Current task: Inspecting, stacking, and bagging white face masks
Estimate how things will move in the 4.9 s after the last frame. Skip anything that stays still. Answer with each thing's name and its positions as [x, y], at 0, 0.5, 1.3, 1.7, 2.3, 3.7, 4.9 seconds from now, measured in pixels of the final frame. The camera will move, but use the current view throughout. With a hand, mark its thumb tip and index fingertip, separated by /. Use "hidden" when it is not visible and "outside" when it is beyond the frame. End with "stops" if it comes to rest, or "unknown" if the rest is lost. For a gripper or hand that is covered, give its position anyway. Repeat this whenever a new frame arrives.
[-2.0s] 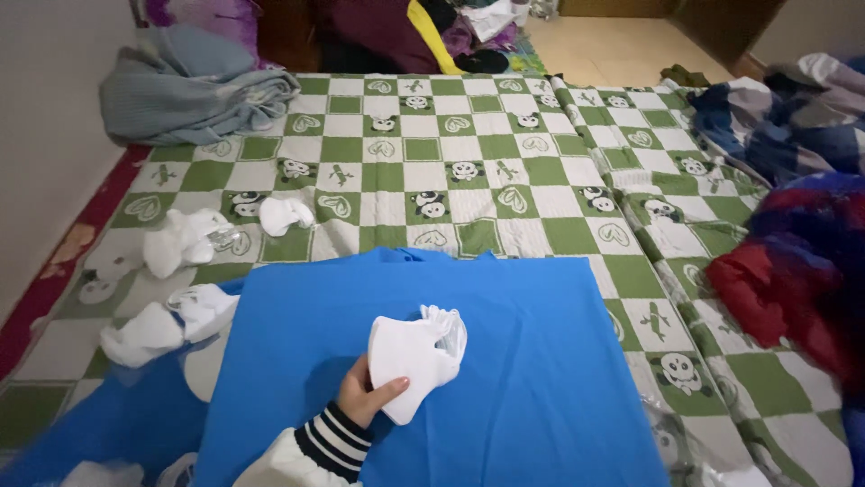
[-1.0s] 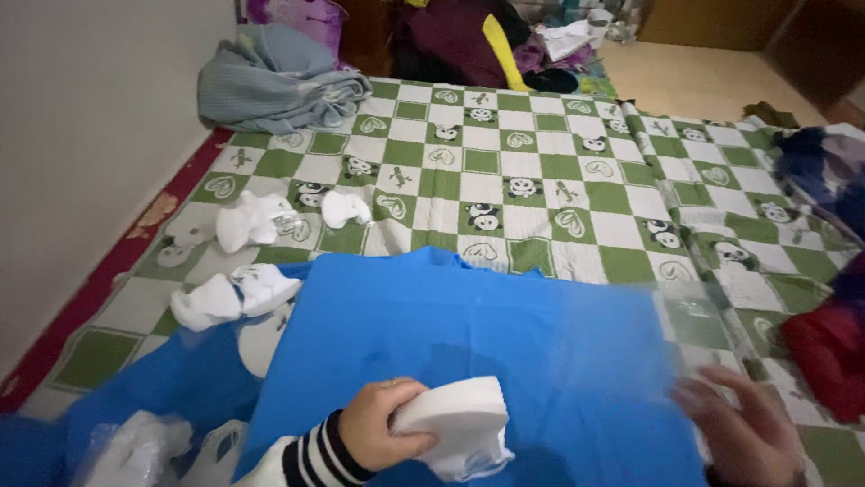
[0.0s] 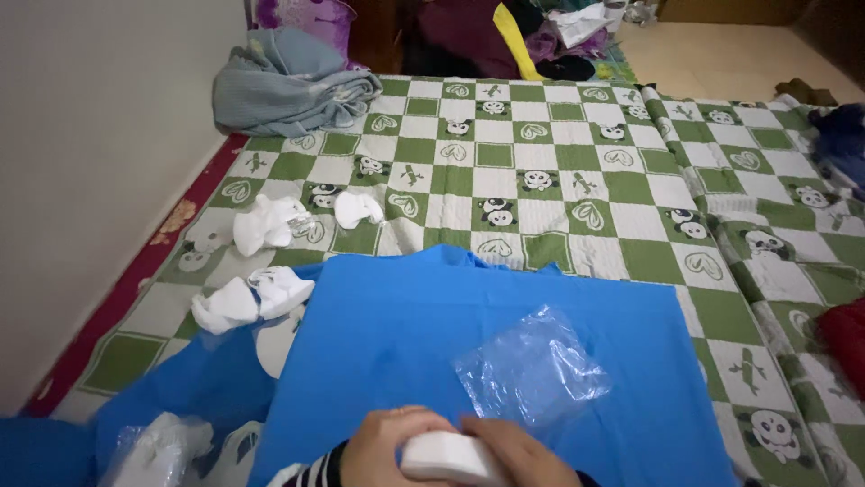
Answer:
stack of white face masks: [449, 459] [464, 445] [481, 450] [480, 430] [495, 410] [520, 409] [526, 435]
clear plastic bag: [531, 372] [531, 372] [524, 363] [529, 359] [516, 352] [531, 398] [517, 438]
left hand: [453, 479]/[458, 433] [466, 465]/[464, 427] [487, 453]/[480, 451] [489, 413]/[482, 417] [487, 392]/[485, 392] [512, 419]/[496, 401] [526, 459]/[523, 426]
right hand: [474, 479]/[466, 414] [480, 465]/[486, 424] [530, 410]/[533, 388] [521, 433]/[512, 409] [549, 425]/[547, 408] [517, 453]/[510, 426] [537, 458]/[542, 369]

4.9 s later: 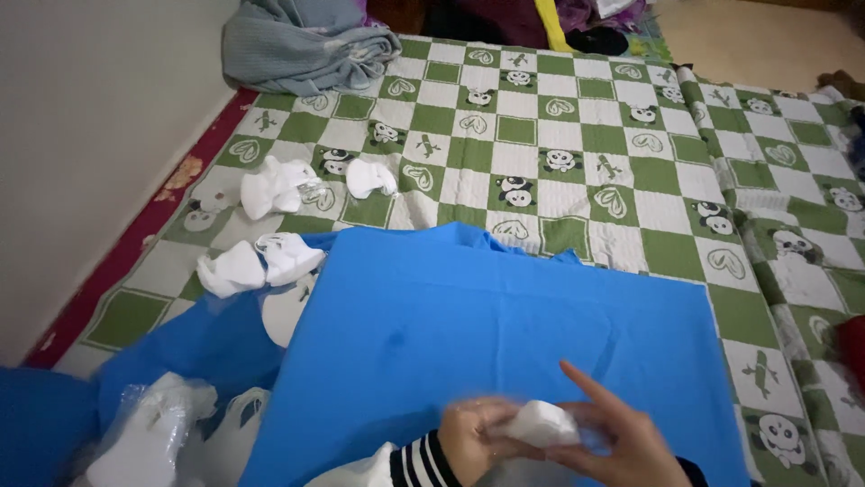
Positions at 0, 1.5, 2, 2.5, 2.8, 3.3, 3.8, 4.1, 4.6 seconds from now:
stack of white face masks: [541, 430] [542, 441] [540, 452] [526, 438] [517, 436] [522, 436] [537, 435] [529, 435] [522, 442]
clear plastic bag: [534, 436] [531, 441] [530, 450] [518, 432] [509, 432] [522, 425] [533, 422] [516, 421] [513, 441]
left hand: [541, 456]/[539, 422] [514, 445]/[527, 426] [513, 451]/[515, 445] [507, 422]/[502, 410] [501, 416]/[501, 406] [483, 412]/[489, 389] [459, 414]/[473, 415] [443, 432]/[459, 432] [523, 480]/[496, 358]
right hand: [550, 454]/[561, 363] [536, 454]/[526, 404] [527, 446]/[524, 438] [553, 458]/[550, 401] [521, 452]/[530, 422] [542, 443]/[541, 423] [567, 432]/[561, 409] [557, 428]/[553, 406] [525, 463]/[527, 446]

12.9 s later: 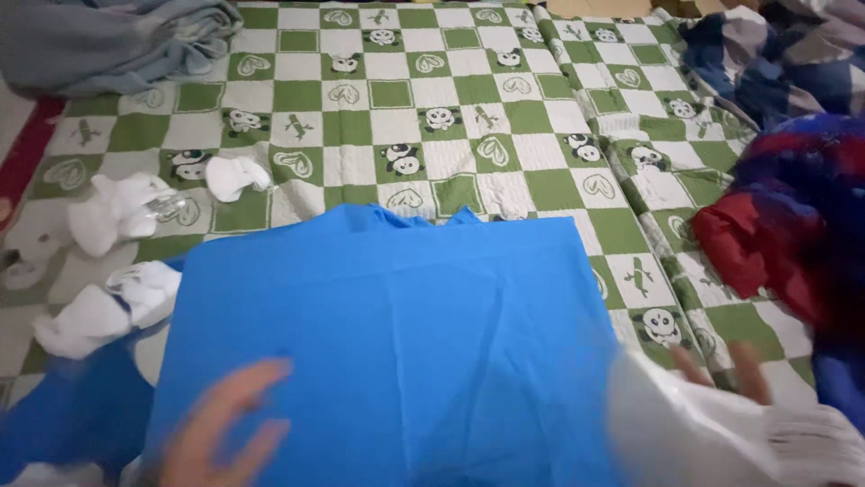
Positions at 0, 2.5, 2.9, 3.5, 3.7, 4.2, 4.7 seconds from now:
stack of white face masks: hidden [531, 251] [515, 206] stops
blue cloth-covered board: [395, 354] [395, 354] [397, 346] [411, 341] [411, 338] [407, 303] [403, 289]
right hand: [692, 407]/[673, 378] [553, 242]/[578, 275] [600, 264]/[595, 273] [606, 313]/[614, 329] [605, 311]/[615, 315] [591, 274]/[604, 275] [584, 266]/[596, 289]

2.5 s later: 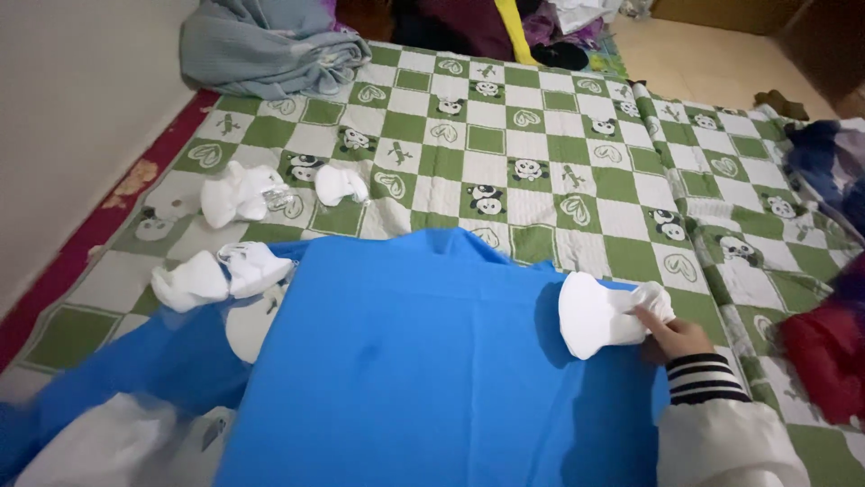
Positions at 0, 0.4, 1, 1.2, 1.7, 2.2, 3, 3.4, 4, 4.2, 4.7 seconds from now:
stack of white face masks: [605, 314] [597, 263] stops
blue cloth-covered board: [459, 372] [466, 372] [474, 372] [474, 369] [477, 334] [476, 320] stops
right hand: [636, 309]/[657, 349] [683, 343]/[674, 352] [673, 397]/[679, 417] [672, 394]/[682, 402] [663, 352]/[676, 357] [657, 342]/[666, 369] [658, 345]/[659, 356] [660, 344]/[668, 345] stops

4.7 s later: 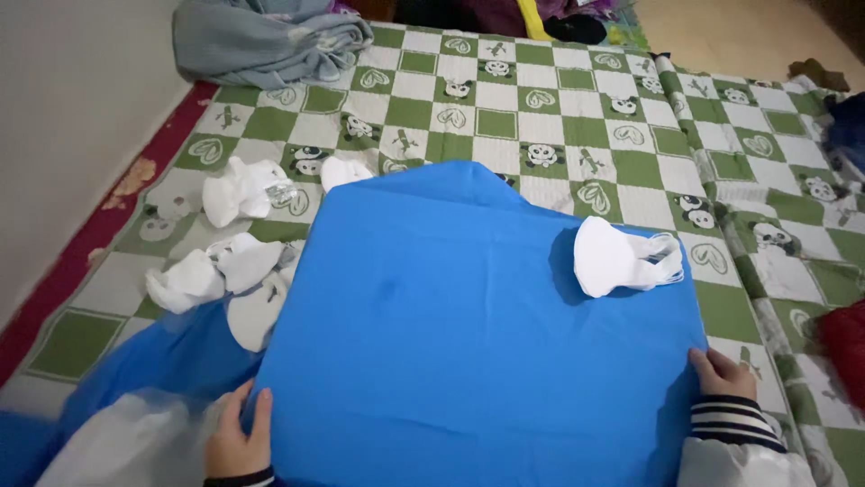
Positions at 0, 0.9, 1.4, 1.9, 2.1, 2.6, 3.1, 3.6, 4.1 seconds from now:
blue cloth-covered board: [487, 327] [491, 355] [493, 328] stops
single white face mask: hidden hidden hidden hidden hidden [618, 271] [609, 271] [566, 304] [503, 333]
left hand: [265, 391]/[252, 389] [255, 419]/[244, 414] unknown
right hand: [692, 350]/[701, 353] [697, 374]/[707, 380] [730, 431]/[748, 400] [633, 355]/[631, 307] [637, 328]/[621, 277] [631, 307]/[618, 286] [636, 289]/[631, 277] [591, 325]/[592, 306] [504, 377]/[500, 356]

